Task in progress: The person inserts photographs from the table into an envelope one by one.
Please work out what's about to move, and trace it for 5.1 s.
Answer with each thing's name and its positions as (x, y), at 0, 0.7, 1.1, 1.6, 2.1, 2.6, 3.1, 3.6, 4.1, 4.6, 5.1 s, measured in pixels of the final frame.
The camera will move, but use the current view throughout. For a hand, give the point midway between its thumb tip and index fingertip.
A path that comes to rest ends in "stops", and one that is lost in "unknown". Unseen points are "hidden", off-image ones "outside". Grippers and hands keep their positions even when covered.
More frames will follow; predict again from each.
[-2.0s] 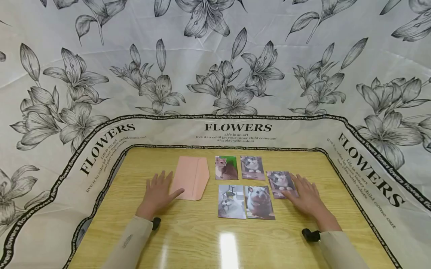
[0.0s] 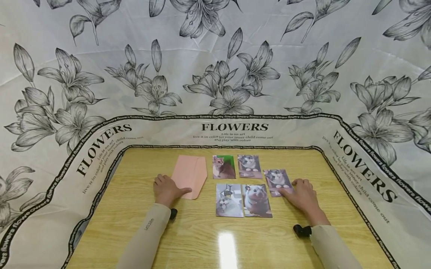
pink envelope: (189, 176) (190, 175) (189, 172) (194, 167) (197, 168) stops
gray husky puppy photo: (278, 182) (278, 182) (280, 178) (257, 167) (233, 162) (219, 161) (215, 160) (213, 160) (211, 161) (207, 161) (205, 161)
left hand: (184, 185) (186, 181) (186, 179) (192, 175) (196, 176) (199, 177) stops
right hand: (292, 187) (294, 184) (297, 179) (276, 169) (251, 165) (236, 163) (230, 162) (228, 163) (222, 164) (215, 165) (213, 165)

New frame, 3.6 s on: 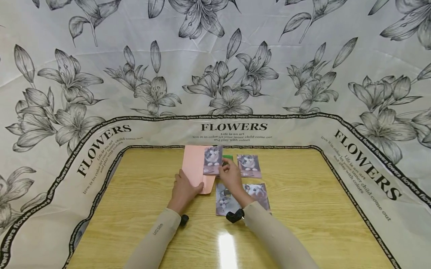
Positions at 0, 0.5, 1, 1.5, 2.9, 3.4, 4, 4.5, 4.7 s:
gray husky puppy photo: (213, 160) (210, 161) (207, 161) (205, 161) (201, 163) stops
right hand: (227, 162) (221, 164) (215, 165) (213, 165) (264, 172) (262, 173) (262, 173) (265, 172) (265, 170)

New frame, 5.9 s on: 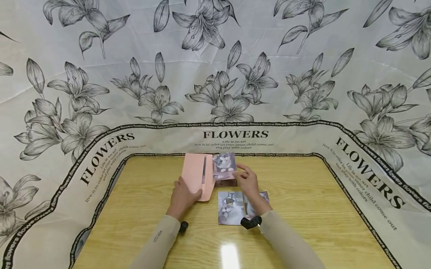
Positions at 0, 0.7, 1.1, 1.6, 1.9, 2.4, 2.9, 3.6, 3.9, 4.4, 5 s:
gray husky puppy photo: (224, 167) (215, 168) (214, 168) (211, 168) (210, 168) (207, 168) (205, 168) stops
right hand: (241, 167) (231, 169) (229, 169) (225, 170) (223, 171) (217, 172) (214, 173) (213, 174) (212, 174) (216, 172) (238, 175)

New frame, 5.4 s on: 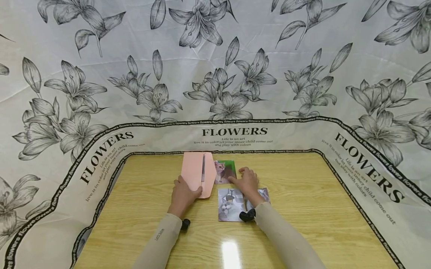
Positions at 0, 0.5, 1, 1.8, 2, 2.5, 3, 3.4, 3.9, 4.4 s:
cat photo with green background: (225, 171) (226, 171) (224, 172) (223, 173) (223, 173) (224, 168) (229, 161) (224, 161) (215, 166) (211, 167)
right hand: (241, 174) (238, 177) (237, 178) (240, 173) (241, 173) (242, 170) (247, 164) (242, 166) (234, 169) (231, 170)

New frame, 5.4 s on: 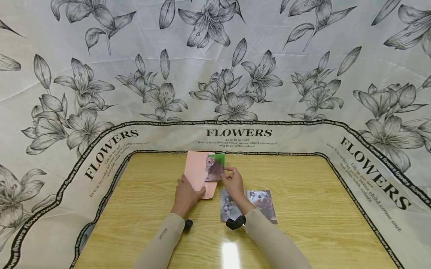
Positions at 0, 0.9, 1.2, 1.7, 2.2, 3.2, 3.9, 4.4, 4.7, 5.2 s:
cat photo with green background: (215, 167) (211, 167) (209, 167) (209, 168) stops
right hand: (229, 171) (222, 171) (220, 172) (218, 172) (215, 172) (214, 172) (225, 173) (242, 175) (255, 181) (267, 191)

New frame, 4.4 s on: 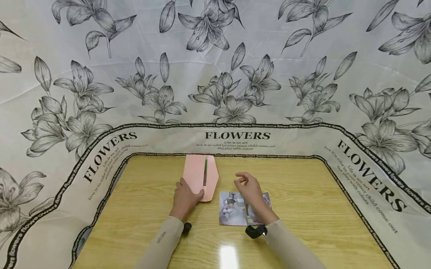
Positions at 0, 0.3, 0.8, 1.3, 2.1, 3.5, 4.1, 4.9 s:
white hamster photo: (256, 211) (256, 211) (256, 211) (256, 211) (260, 209) (262, 207) (259, 187) (239, 176)
right hand: (241, 177) (253, 183) (265, 193) (272, 206) (274, 215) (279, 208) (274, 191) (255, 178)

